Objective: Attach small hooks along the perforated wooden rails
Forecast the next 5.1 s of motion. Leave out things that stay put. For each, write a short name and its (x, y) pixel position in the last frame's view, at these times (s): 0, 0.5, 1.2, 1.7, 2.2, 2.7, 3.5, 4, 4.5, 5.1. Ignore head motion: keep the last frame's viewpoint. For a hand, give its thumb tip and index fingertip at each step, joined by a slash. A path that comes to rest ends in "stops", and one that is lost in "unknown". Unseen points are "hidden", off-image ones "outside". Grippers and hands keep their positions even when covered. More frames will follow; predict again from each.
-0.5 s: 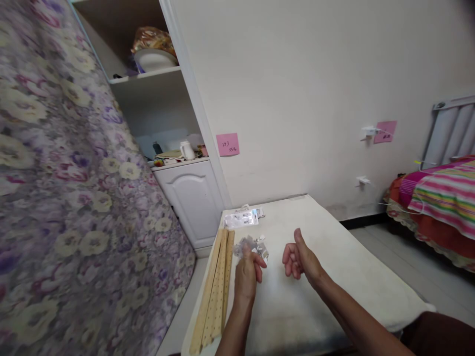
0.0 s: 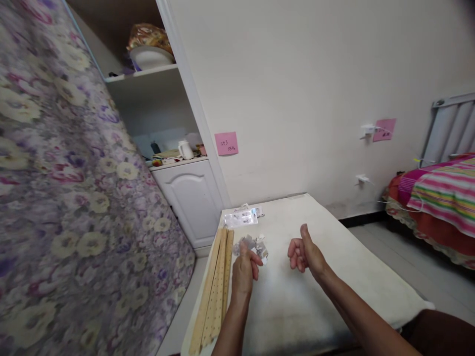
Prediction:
perforated wooden rail: hidden hidden (215, 279) (216, 276) (233, 283) (289, 280) (288, 292) (299, 291) stops
left hand: (242, 245)/(261, 266) (243, 246)/(262, 268) (219, 323)/(216, 317) (222, 316)/(218, 324) unknown
right hand: (305, 226)/(292, 256) (308, 228)/(295, 258) (270, 315)/(273, 319) (257, 320)/(258, 318) (248, 326)/(241, 308) (331, 306)/(320, 290) (335, 297)/(318, 288) (351, 294)/(340, 287) (350, 290)/(338, 281) (358, 289)/(350, 284)

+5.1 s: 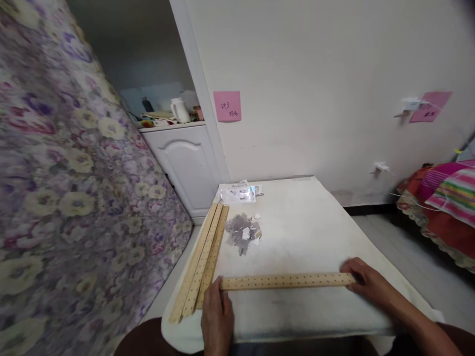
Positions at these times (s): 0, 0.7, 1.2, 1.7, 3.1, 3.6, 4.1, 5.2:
perforated wooden rail: (286, 281) (276, 290) stops
small white hook: hidden hidden (255, 238) (263, 244) (240, 304) (234, 282) (227, 287) (225, 287)
left hand: (224, 294)/(221, 278) (224, 301)/(224, 287) unknown
right hand: (352, 286)/(344, 278) (290, 253)/(290, 255) (262, 239)/(258, 238) (267, 242)/(269, 243) (241, 304)/(245, 305) (237, 274)/(231, 277) (229, 277)/(224, 281) (229, 277)/(223, 282)

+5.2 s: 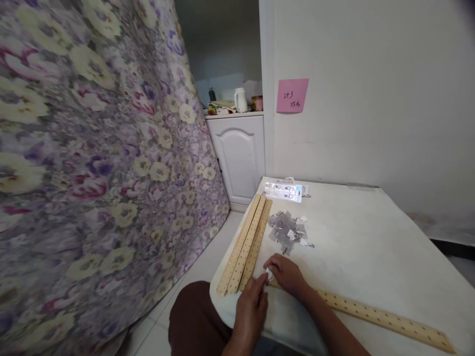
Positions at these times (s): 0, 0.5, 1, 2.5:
perforated wooden rail: (349, 307) (349, 307) (349, 307) (356, 313)
right hand: (272, 266)/(266, 269) (273, 274)/(266, 268) (273, 276)/(267, 268) (330, 306)/(325, 297)

